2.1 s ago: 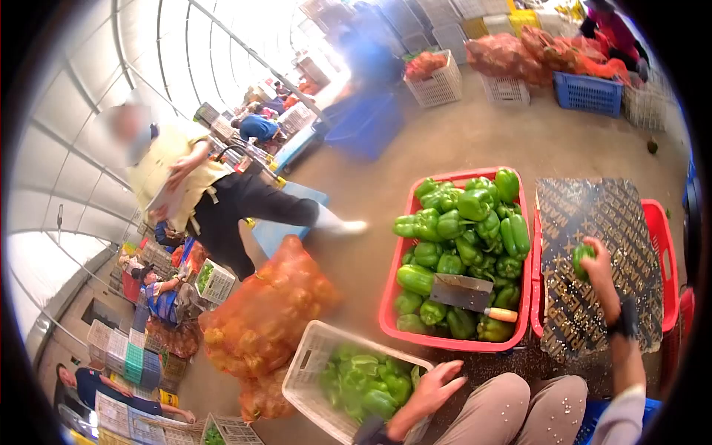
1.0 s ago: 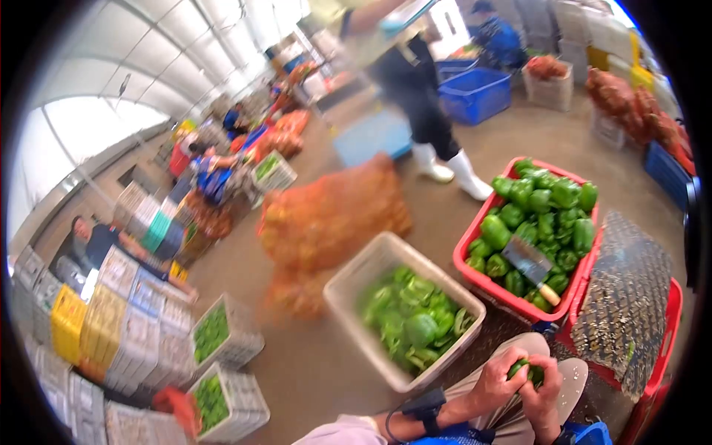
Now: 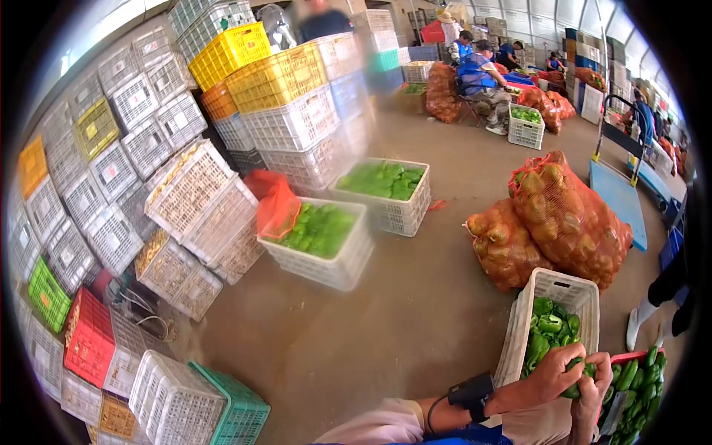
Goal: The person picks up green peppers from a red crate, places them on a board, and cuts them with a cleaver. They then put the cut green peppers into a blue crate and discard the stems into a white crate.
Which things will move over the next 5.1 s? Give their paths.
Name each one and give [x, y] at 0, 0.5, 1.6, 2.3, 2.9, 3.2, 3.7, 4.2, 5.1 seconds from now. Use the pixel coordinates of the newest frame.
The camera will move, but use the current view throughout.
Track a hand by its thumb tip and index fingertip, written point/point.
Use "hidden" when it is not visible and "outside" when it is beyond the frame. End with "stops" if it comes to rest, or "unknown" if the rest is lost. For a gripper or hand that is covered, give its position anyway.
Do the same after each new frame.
green pepper half: [576, 377] [572, 396] [556, 381] hidden hidden hidden hidden hidden hidden
left hand: [578, 366]/[578, 362] [580, 384]/[579, 378] [563, 363]/[564, 359] [548, 386]/[568, 376] [565, 361]/[579, 345] [571, 325]/[563, 320] [569, 320]/[572, 308] [572, 377]/[579, 353] [556, 365]/[560, 364]
right hand: [583, 378]/[588, 365] [588, 391]/[590, 380] unknown

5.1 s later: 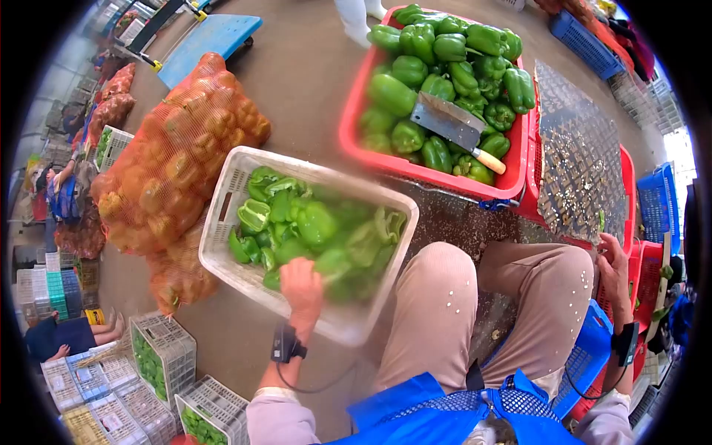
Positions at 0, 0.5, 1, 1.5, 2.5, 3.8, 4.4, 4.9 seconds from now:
cleaver with wooden handle: [454, 127] [454, 127] [454, 127] [454, 130] [596, 167] [603, 205] [595, 199] [566, 174]
green bell pepper: [317, 224] [325, 225] [332, 227] hidden hidden [615, 215] [614, 188] [610, 181]
left hand: [315, 275]/[316, 268] [327, 227]/[309, 204] [321, 233]/[315, 219] [392, 223]/[379, 205] [488, 181]/[483, 168] [604, 225]/[600, 190] [598, 200]/[602, 167] [599, 197]/[595, 166]
right hand: [602, 259]/[601, 235] [601, 257]/[600, 235] [596, 253]/[595, 231] [497, 161]/[499, 152] [616, 207]/[614, 200] [627, 255]/[626, 242] [624, 253]/[628, 234] [606, 215]/[603, 206]

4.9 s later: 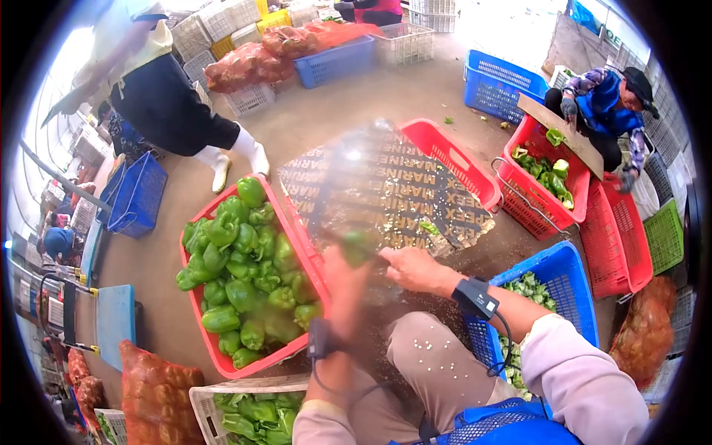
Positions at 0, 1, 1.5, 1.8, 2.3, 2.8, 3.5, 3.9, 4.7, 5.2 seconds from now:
cleaver with wooden handle: [356, 248] [359, 256] [387, 218] [358, 251] [384, 238] [383, 256] [368, 256] [392, 245] [387, 240] [388, 249]
green bell pepper: [356, 247] [324, 271] [275, 414] hidden hidden hidden hidden hidden hidden hidden
green bell pepper: hidden hidden hidden [273, 298] [297, 287] [364, 263] [366, 257] [333, 270] hidden hidden
left hand: [371, 257]/[344, 241] [311, 282]/[300, 277] [263, 415]/[250, 407] [284, 311]/[278, 288] [277, 276]/[291, 270] [360, 270]/[363, 267] [366, 273]/[351, 260] [319, 273]/[323, 268] [317, 310]/[297, 307] [298, 315]/[292, 313]
right hand: [388, 265]/[384, 256] [381, 271]/[373, 268] [413, 237]/[405, 229] [386, 269]/[381, 270] [412, 258]/[408, 255] [426, 283]/[421, 270] [392, 281]/[396, 275] [411, 271]/[404, 268] [411, 258]/[407, 254] [414, 274]/[417, 273]

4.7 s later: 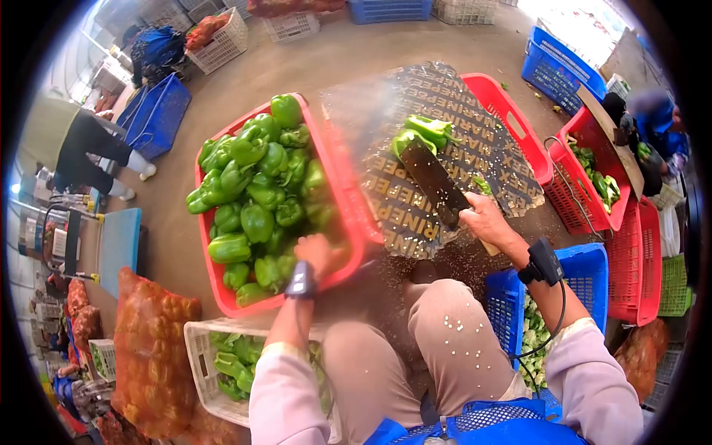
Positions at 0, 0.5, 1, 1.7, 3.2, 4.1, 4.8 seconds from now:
cleaver with wooden handle: [438, 187] [441, 198] [440, 192] [426, 207] [433, 188] [430, 213] [489, 182]
green bell pepper: hidden [322, 253] [314, 209] [409, 216] hidden hidden hidden
green bell pepper: hidden hidden hidden hidden [348, 230] [424, 209] [392, 182]
left hand: [342, 252]/[319, 245] [319, 253]/[313, 251] [316, 215]/[302, 205] [397, 223]/[391, 206] [345, 246]/[337, 199] [416, 228]/[405, 212] [352, 179]/[343, 165]
right hand: [465, 212]/[461, 208] [467, 232]/[469, 232] [467, 233]/[465, 230] [466, 245]/[468, 235] [464, 220]/[466, 214] [450, 248]/[451, 239] [495, 224]/[495, 224]

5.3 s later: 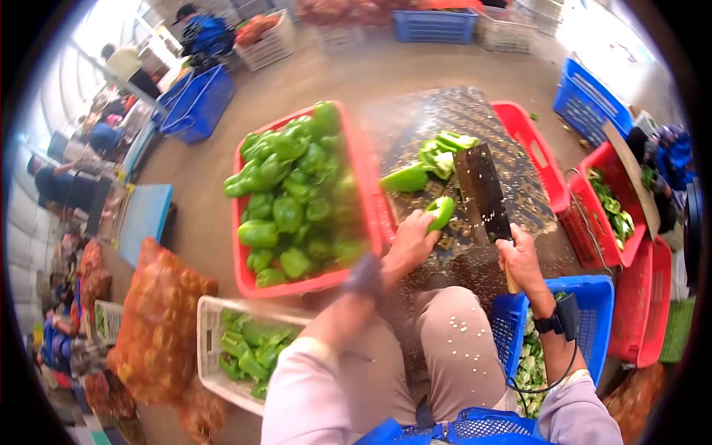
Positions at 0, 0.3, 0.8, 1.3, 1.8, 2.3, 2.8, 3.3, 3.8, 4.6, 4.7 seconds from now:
cleaver with wooden handle: [486, 198] [419, 203] [443, 172] [457, 188] [438, 218] [472, 202] [430, 214] [447, 197] [446, 215] [449, 213] [464, 199]
green bell pepper: [439, 212] [283, 336] hidden hidden hidden hidden hidden hidden hidden hidden hidden
long green bell pepper: [258, 234] [258, 234] [258, 230] [426, 206] [425, 204] [320, 249] hidden hidden hidden hidden hidden
green bell pepper: hidden hidden hidden hidden hidden hidden [301, 261] [381, 227] [417, 215] [379, 226] [353, 241]
left hand: [435, 232]/[433, 223] [281, 348]/[279, 336] [253, 225]/[241, 228] [426, 224]/[416, 187] [426, 227]/[411, 203] [299, 256]/[301, 245] [297, 254]/[280, 251] [384, 245]/[363, 199] [424, 230]/[404, 194] [360, 231]/[359, 222] [341, 238]/[339, 227]
right hand: [499, 240]/[497, 238] [447, 229]/[445, 224] [468, 197]/[472, 193] [487, 239]/[488, 227] [466, 253]/[465, 247] [491, 233]/[489, 230] [459, 248]/[458, 243] [474, 235]/[476, 229] [471, 254]/[472, 247] [465, 242]/[463, 242] [479, 232]/[482, 226]

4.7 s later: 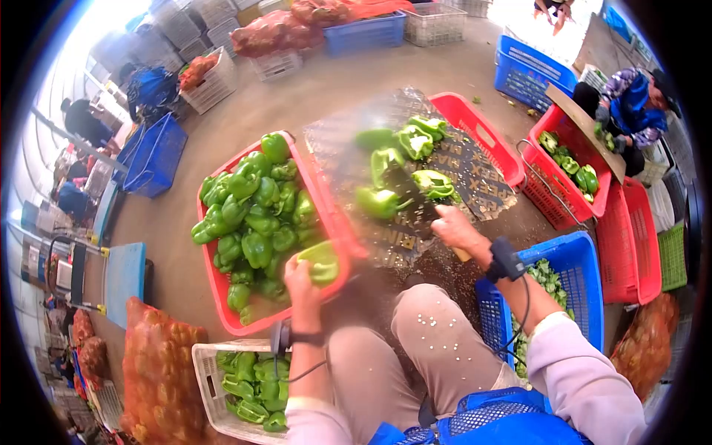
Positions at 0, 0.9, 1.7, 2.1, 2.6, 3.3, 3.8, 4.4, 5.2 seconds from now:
cleaver with wooden handle: [414, 198] [392, 196] [390, 227] [399, 215] [413, 211] [437, 188] [411, 191] [403, 203] [403, 216]
green bell pepper: [254, 167] [278, 191] [373, 217] [343, 231] [339, 234] [354, 150] [367, 155] stops
green bell pepper: hidden hidden [298, 187] [298, 187] [298, 187] [298, 187] [298, 187] [298, 192] [384, 224]
left hand: [306, 261]/[302, 252] [257, 184]/[272, 182] [362, 219]/[349, 214] [336, 226]/[340, 223] [336, 232]/[346, 226] [365, 156]/[346, 144] [352, 236]/[345, 217] [294, 179]/[294, 190] [396, 239]/[367, 208]
right hand: [436, 225]/[437, 219] [422, 223]/[425, 221] [409, 252]/[416, 245] [411, 236]/[410, 236] [435, 225]/[437, 220] [459, 229]/[455, 225] [439, 226]/[437, 222] [435, 231]/[435, 228] [435, 246]/[434, 239]

